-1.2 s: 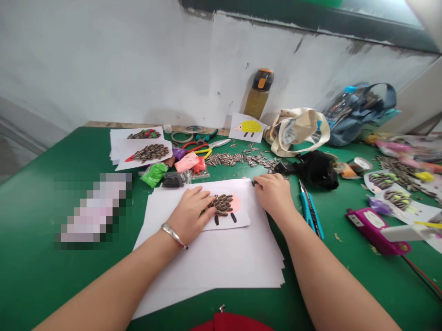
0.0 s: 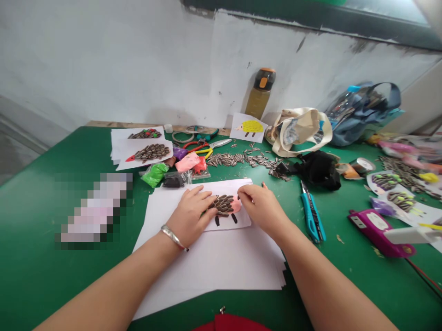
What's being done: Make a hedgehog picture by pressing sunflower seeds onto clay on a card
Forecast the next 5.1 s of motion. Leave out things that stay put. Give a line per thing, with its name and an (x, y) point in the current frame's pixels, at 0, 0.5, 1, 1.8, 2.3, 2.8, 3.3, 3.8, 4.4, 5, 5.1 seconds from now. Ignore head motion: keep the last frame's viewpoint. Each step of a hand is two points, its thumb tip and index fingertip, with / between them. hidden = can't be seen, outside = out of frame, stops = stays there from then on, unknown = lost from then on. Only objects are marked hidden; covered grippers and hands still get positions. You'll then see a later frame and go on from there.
striped sunflower seed: (239, 196) (241, 196) (236, 200) (234, 201) (232, 201) (230, 201) hidden hidden hidden hidden hidden
right hand: (244, 193)/(240, 203) (247, 196)/(237, 197) (244, 199)/(235, 206) (242, 200)/(236, 205) (240, 200)/(235, 206) (236, 200)/(232, 209) (241, 200)/(238, 211) (238, 202)/(237, 212) (244, 199)/(244, 212) (243, 198)/(242, 210) (243, 198)/(242, 209)

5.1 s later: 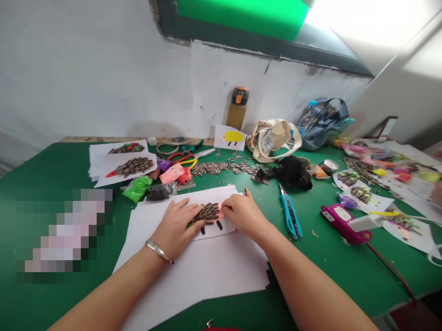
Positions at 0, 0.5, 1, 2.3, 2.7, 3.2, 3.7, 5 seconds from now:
striped sunflower seed: hidden hidden hidden hidden (247, 172) (221, 213) stops
right hand: (227, 206)/(227, 217) (228, 205)/(227, 216) (227, 205)/(227, 216) (254, 182)/(250, 184) (251, 173)/(245, 173) (227, 209)/(220, 215) (225, 208)/(218, 213) (225, 210)/(222, 217)

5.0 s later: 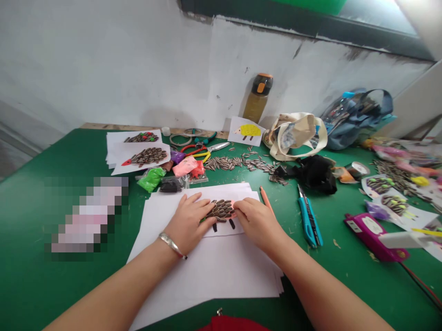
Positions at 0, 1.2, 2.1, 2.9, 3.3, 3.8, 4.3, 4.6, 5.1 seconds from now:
small bunch of sunflower seeds: hidden hidden (279, 180) (274, 178) (256, 183) stops
striped sunflower seed: hidden hidden hidden hidden hidden (257, 185) (242, 207) (238, 215) (234, 216)
right hand: (239, 208)/(235, 215) (238, 209)/(239, 221) (249, 200)/(248, 212) (280, 187)/(271, 178) (269, 188)/(259, 179) (263, 186)/(257, 187) (251, 203)/(248, 210) (247, 212)/(247, 221) (242, 213)/(243, 221)

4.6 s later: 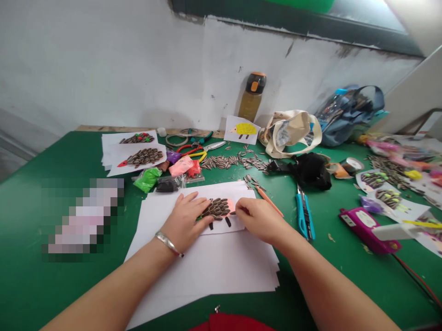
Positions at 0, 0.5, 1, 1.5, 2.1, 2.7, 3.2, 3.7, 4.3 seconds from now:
right hand: (242, 209)/(243, 218) (237, 210)/(239, 218) (233, 210)/(238, 218) (238, 211)/(240, 219) (232, 208)/(235, 218) (233, 209)/(236, 218) (234, 211)/(237, 221) stops

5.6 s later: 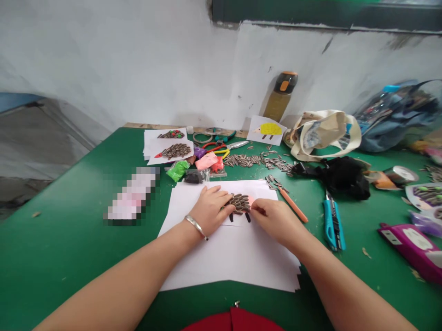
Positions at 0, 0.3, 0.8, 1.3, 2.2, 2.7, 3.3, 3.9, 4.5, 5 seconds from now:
striped sunflower seed: hidden hidden hidden hidden (262, 197) (250, 195) stops
left hand: (233, 206)/(235, 200) (233, 205)/(235, 200) (231, 203)/(233, 198) (227, 198)/(229, 193) (228, 197)/(231, 195) (229, 199)/(233, 195) (231, 205)/(234, 196) stops
right hand: (254, 209)/(255, 218) (261, 205)/(259, 213) (286, 192)/(279, 195) (281, 188)/(276, 195) (266, 192)/(260, 190) (257, 194)/(250, 197) (257, 193)/(252, 197) (254, 195)/(250, 203) (262, 192)/(257, 198) (281, 181)/(276, 182)

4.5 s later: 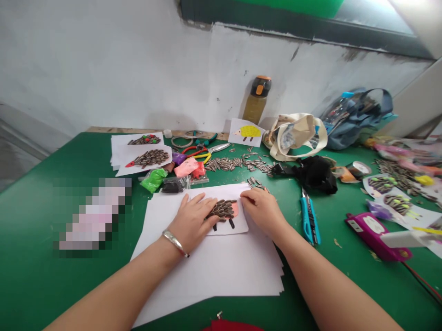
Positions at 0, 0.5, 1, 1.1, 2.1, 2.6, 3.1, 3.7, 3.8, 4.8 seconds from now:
striped sunflower seed: hidden hidden hidden (253, 183) (236, 203) (235, 203) (238, 200) (235, 205) (236, 205) hidden
right hand: (245, 197)/(240, 204) (263, 184)/(258, 184) (261, 185)/(255, 184) (259, 186)/(253, 186) (242, 202)/(238, 209) (242, 201)/(237, 209) (241, 202)/(235, 204) (241, 203)/(243, 213) (241, 204)/(242, 213) (262, 189)/(259, 194)

